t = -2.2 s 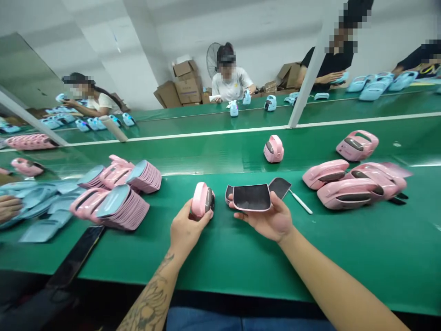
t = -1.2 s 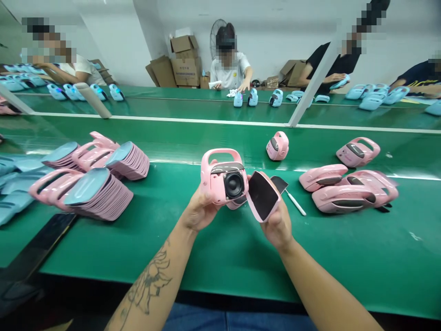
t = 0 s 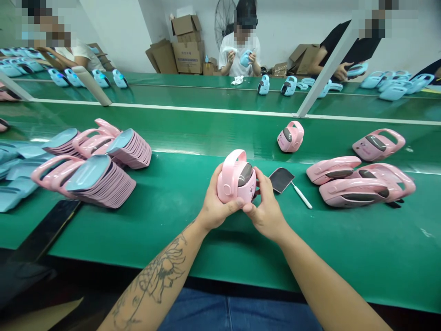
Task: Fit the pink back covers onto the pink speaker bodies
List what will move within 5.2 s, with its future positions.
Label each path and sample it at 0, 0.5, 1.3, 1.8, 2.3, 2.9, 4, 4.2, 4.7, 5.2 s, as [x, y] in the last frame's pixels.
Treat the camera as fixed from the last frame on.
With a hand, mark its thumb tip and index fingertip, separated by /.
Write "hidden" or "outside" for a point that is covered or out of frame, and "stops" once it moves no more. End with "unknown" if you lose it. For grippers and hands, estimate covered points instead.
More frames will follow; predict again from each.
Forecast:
pink speaker body with handle: [234, 179] [231, 179] [232, 179] [235, 179] [227, 176] [213, 172] [212, 173] [212, 172] [220, 174] [214, 171]
pink back cover: [247, 188] [244, 188] [244, 189] [245, 188] [239, 183] [226, 178] [220, 181] [219, 180] [223, 179] [216, 178]
left hand: [246, 201]/[234, 164] [243, 200]/[229, 167] [246, 201]/[232, 169] [241, 195]/[233, 168] [238, 195]/[225, 162] [223, 182]/[211, 162] [216, 176]/[214, 167] [211, 174]/[214, 165] [208, 169]/[222, 168] [200, 167]/[220, 164]
right hand: [242, 206]/[254, 167] [238, 203]/[251, 167] [238, 208]/[250, 172] [236, 202]/[251, 171] [230, 199]/[241, 167] [221, 192]/[227, 161] [218, 194]/[216, 166] [214, 193]/[215, 164] [226, 192]/[224, 165] [218, 193]/[221, 164]

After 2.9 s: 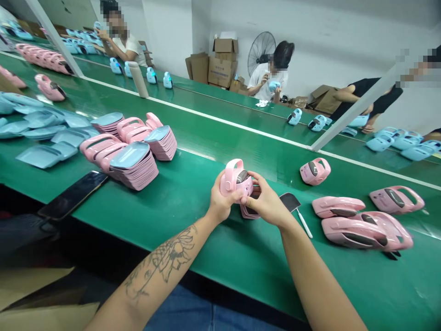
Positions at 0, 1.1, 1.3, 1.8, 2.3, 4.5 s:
pink speaker body with handle: [235, 179] [234, 180] [235, 179] [240, 183] [238, 179] [231, 190]
pink back cover: [245, 188] [240, 189] [240, 187] [242, 188] [238, 185] [228, 202]
left hand: [244, 191]/[234, 171] [238, 184]/[235, 175] [234, 181]/[236, 174] [231, 176]/[241, 178] [227, 173]/[241, 174] unknown

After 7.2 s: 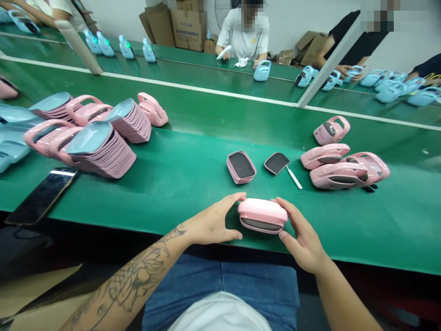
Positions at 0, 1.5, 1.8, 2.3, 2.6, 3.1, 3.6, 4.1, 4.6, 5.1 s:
pink speaker body with handle: [263, 215] [285, 103] [304, 93] stops
pink back cover: [261, 231] [278, 107] [298, 95] stops
pink speaker body with handle: [152, 109] [152, 109] [152, 109] [152, 109] [152, 109] [152, 109] [152, 109] [152, 109] [152, 109] [182, 104]
pink back cover: [241, 165] [241, 165] [241, 165] [240, 163] [241, 166] [243, 166] [244, 167] [245, 175] [263, 157] [265, 157]
small stack of pink covers with black lining: [241, 168] [238, 169] [240, 169] [239, 171] [240, 174] [241, 176] [242, 177] [246, 176] [250, 175] [250, 175]
left hand: [241, 235]/[249, 194] [231, 152]/[233, 154] [233, 150]/[235, 152] [238, 147]/[241, 146] [240, 149]/[243, 149] [239, 150]/[244, 149] [241, 152]/[246, 149] [255, 154]/[262, 156] [199, 120]/[182, 108] [190, 110]/[189, 106]
right hand: [278, 228]/[278, 200] [280, 116]/[287, 116] [273, 131]/[280, 126] [252, 159]/[248, 150] [252, 160]/[249, 155] [254, 160]/[251, 156] [256, 160]/[254, 157] [270, 151]/[238, 168] [279, 150]/[252, 146] [289, 149]/[256, 146]

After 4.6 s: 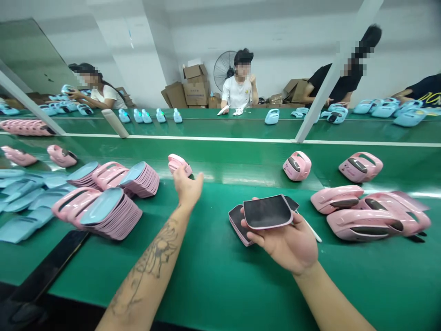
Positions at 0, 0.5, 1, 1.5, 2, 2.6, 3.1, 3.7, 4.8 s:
pink speaker body with handle: [179, 165] [186, 167] [228, 214] [235, 217] [236, 218] [234, 218] [222, 217] [222, 222] [225, 224]
pink back cover: [267, 212] [269, 213] [257, 220] [251, 225] [249, 226] [247, 225] [229, 225] [232, 227] [238, 226]
left hand: [202, 174]/[187, 166] [193, 170]/[193, 164] [245, 242]/[224, 195] [251, 248]/[233, 199] [254, 250]/[234, 195] [249, 244]/[234, 199] [217, 223]/[227, 205] [222, 216]/[232, 213] [226, 227]/[229, 209]
right hand: [282, 208]/[253, 203] [293, 207]/[258, 202] [256, 243]/[261, 198] [248, 250]/[254, 203] [242, 254]/[252, 205] [238, 250]/[251, 208] [238, 248]/[235, 214] [234, 243]/[228, 220] [237, 244]/[236, 218]

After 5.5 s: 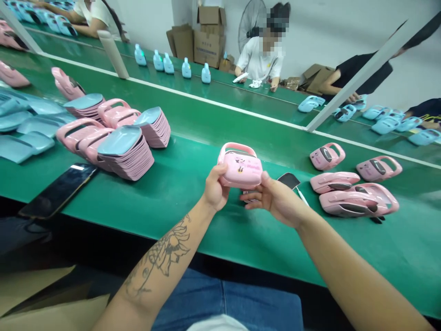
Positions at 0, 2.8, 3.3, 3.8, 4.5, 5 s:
pink speaker body with handle: [240, 166] hidden hidden [275, 145] [307, 146] [307, 146]
pink back cover: [242, 171] hidden hidden [268, 149] [298, 147] [298, 147]
small stack of pink covers with black lining: [257, 195] [257, 195] [255, 193] [254, 194] [245, 190] [248, 191]
left hand: [227, 163]/[239, 159] [254, 170]/[252, 160] [256, 181]/[256, 173] [249, 176]/[250, 175] [250, 170]/[248, 173] [258, 178]/[260, 169]

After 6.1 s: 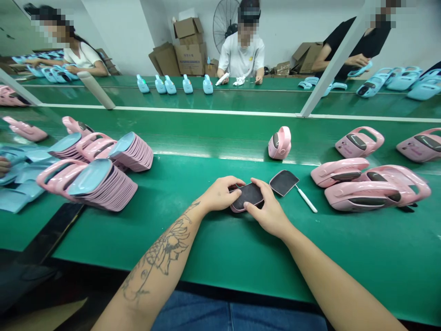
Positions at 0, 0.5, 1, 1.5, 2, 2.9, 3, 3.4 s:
left hand: [239, 192]/[247, 186] [237, 183]/[242, 179] [238, 213]/[240, 197] [238, 194]/[239, 197] [239, 191]/[240, 197] unknown
right hand: [247, 202]/[251, 180] [255, 192]/[254, 179] [255, 190]/[254, 179] [262, 182]/[253, 180] [265, 181]/[254, 183] [255, 191]/[254, 185] stops

